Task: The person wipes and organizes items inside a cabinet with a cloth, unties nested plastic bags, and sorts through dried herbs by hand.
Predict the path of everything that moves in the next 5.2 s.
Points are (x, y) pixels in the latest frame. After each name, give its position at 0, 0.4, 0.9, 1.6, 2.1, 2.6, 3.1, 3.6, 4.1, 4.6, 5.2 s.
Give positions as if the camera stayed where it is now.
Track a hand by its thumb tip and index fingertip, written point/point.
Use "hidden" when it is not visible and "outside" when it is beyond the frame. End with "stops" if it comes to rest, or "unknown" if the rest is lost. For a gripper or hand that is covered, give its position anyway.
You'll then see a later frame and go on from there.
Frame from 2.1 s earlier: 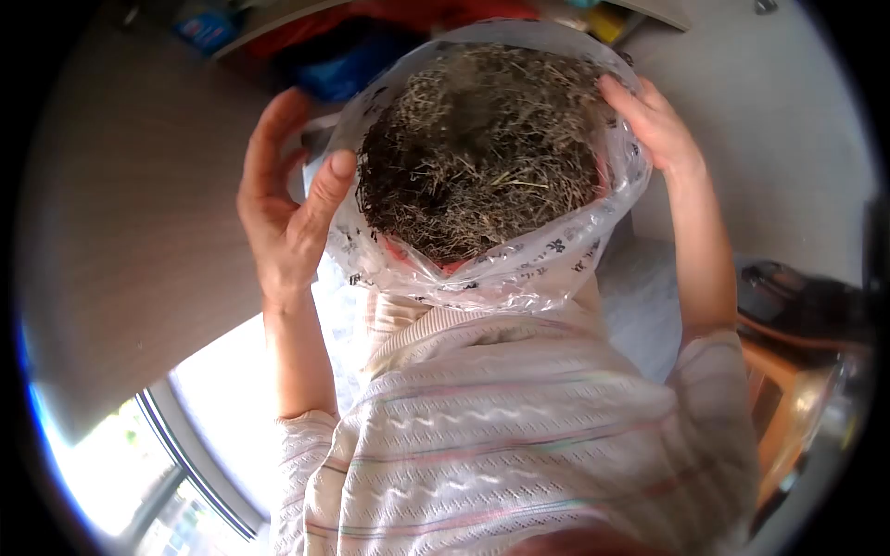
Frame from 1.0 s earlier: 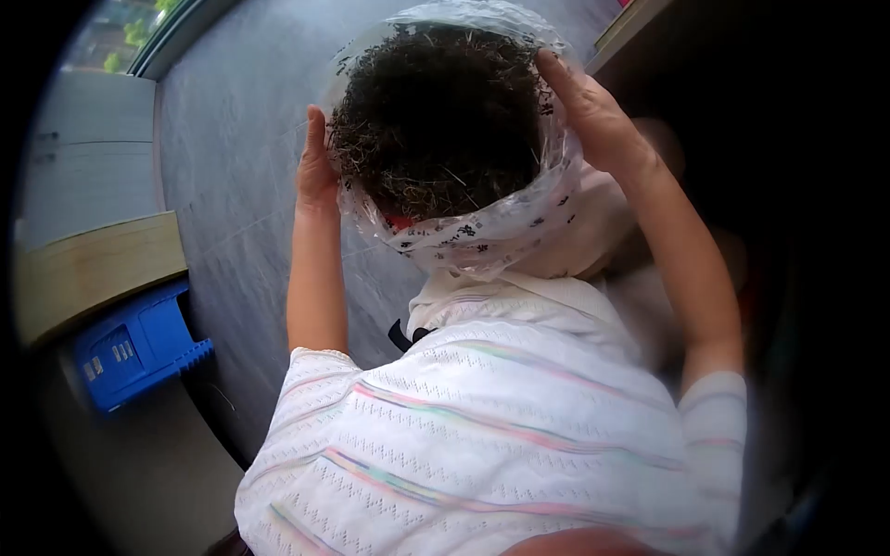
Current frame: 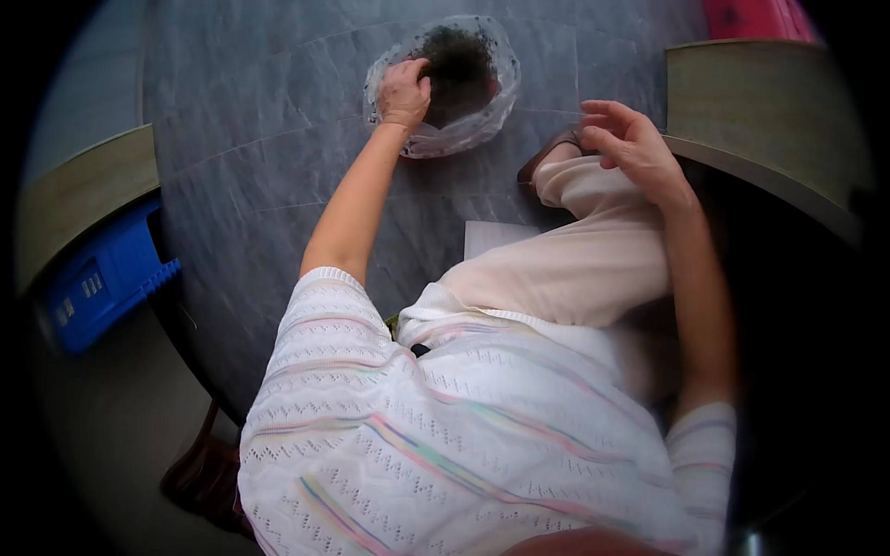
left hand: (413, 93)/(405, 69) (426, 99)/(421, 72) (398, 93)/(403, 70) (445, 117)/(443, 99) (429, 94)/(417, 81) (443, 100)/(440, 80) (430, 91)/(415, 56) (423, 68)/(410, 47) (418, 77)/(416, 69) (429, 99)/(437, 88) (420, 78)/(417, 78)
right hand: (580, 145)/(577, 120) (579, 126)/(573, 110) (576, 123)/(568, 106) (571, 128)/(564, 113) (570, 125)/(561, 111) (569, 122)/(561, 107) (567, 121)/(560, 106) (563, 120)/(556, 105) stops

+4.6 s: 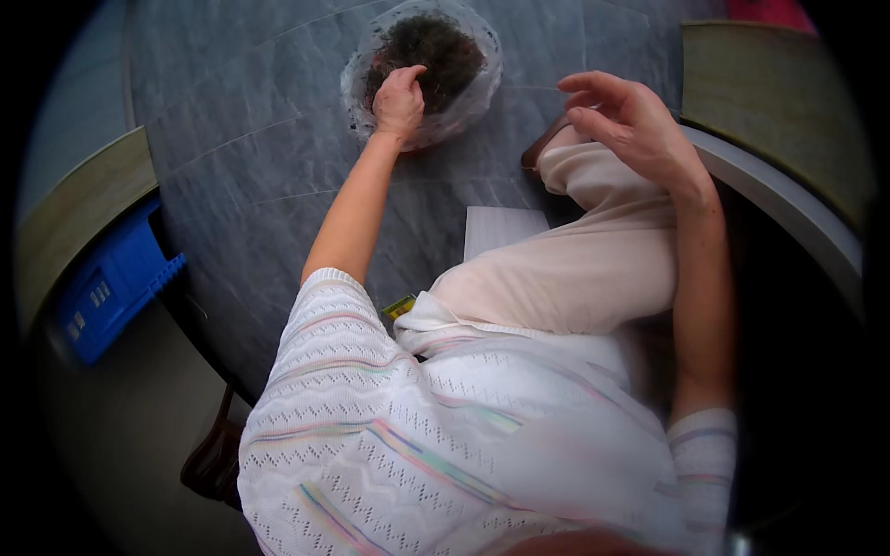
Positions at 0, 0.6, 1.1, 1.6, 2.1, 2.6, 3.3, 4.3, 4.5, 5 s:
left hand: (415, 80)/(424, 67) (404, 56)/(402, 57) (410, 68)/(412, 69) (417, 73)/(402, 54) (374, 85)/(369, 81) (420, 67)/(405, 36) (412, 71)/(410, 79) (443, 86)/(428, 46) (460, 89)/(447, 47) (442, 34)/(425, 12)
right hand: (573, 111)/(564, 88) (571, 107)/(562, 84) (449, 59)/(438, 40) (463, 64)/(461, 57) (482, 62)/(480, 58) (457, 86)/(445, 55) (447, 67)/(443, 45) (459, 88)/(457, 63) (470, 80)/(466, 54) (458, 29)/(452, 8)

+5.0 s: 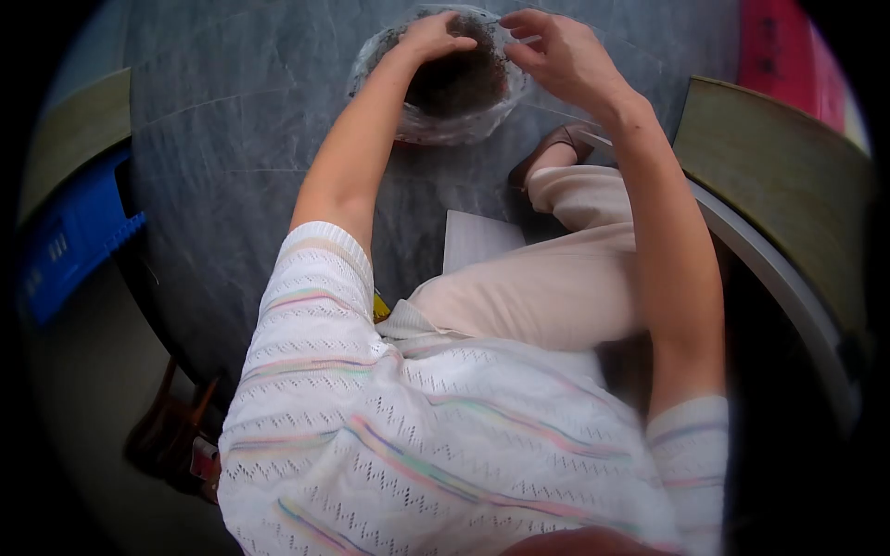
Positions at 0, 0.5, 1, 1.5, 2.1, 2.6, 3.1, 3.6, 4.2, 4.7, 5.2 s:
plastic bag of dried herbs: (442, 75) (435, 77) (436, 20) (435, 21) (446, 16) (463, 15) (475, 18) (469, 22) (460, 23) (481, 24) (489, 32)
left hand: (470, 40)/(457, 13) (463, 146)/(463, 124) (442, 74)/(444, 49) (427, 41)/(422, 24) (432, 27)/(430, 7) (448, 14)/outside (412, 19)/(414, 3) (426, 40)/(424, 35) (431, 41)/(410, 34) (461, 47)/(459, 31) (455, 59)/(458, 42)
right hand: (512, 50)/(509, 26) (561, 135)/(551, 109) (557, 127)/(548, 105) (554, 130)/(545, 107) (555, 131)/(546, 108) (553, 133)/(544, 109) (554, 133)/(545, 110) (555, 136)/(547, 113) stops

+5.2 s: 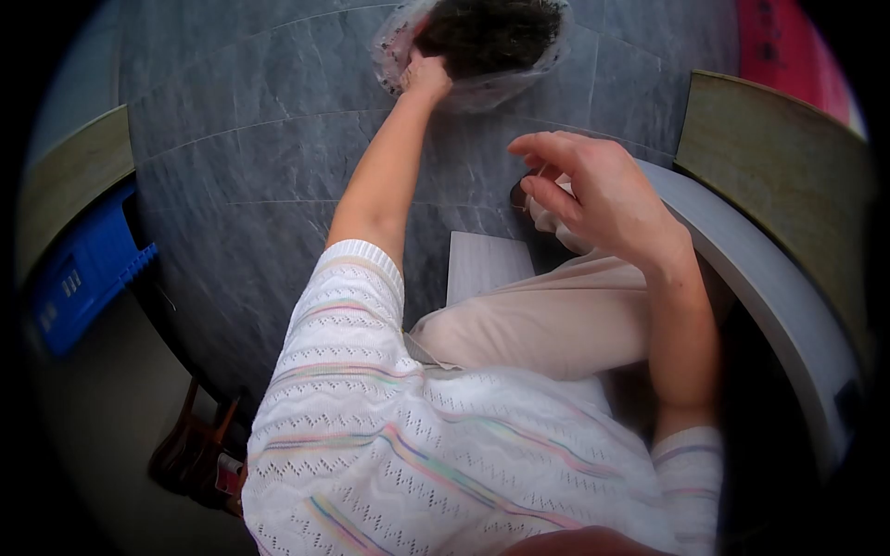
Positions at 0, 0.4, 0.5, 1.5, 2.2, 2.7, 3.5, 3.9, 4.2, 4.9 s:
plastic bag of dried herbs: (474, 44) (468, 47) (464, 48) (465, 54) (463, 58) (463, 60) (465, 52) (461, 49) stops
left hand: (441, 78)/(443, 59) (421, 65)/(415, 56) (423, 66)/(414, 59) (424, 67)/(417, 64) (412, 73)/(401, 69) (410, 72)/(399, 69) (410, 76)/(407, 71) (390, 63)/(394, 57) (412, 65)/(418, 58) (433, 65)/(409, 47)
right hand: (534, 182)/(526, 153) (534, 185)/(526, 155) (534, 185)/(526, 156) (534, 185)/(527, 156) (533, 184)/(525, 155) (534, 187)/(526, 156) (543, 192)/(532, 159) (483, 171)/(473, 136) (423, 49)/(407, 39) (458, 41)/(456, 15)

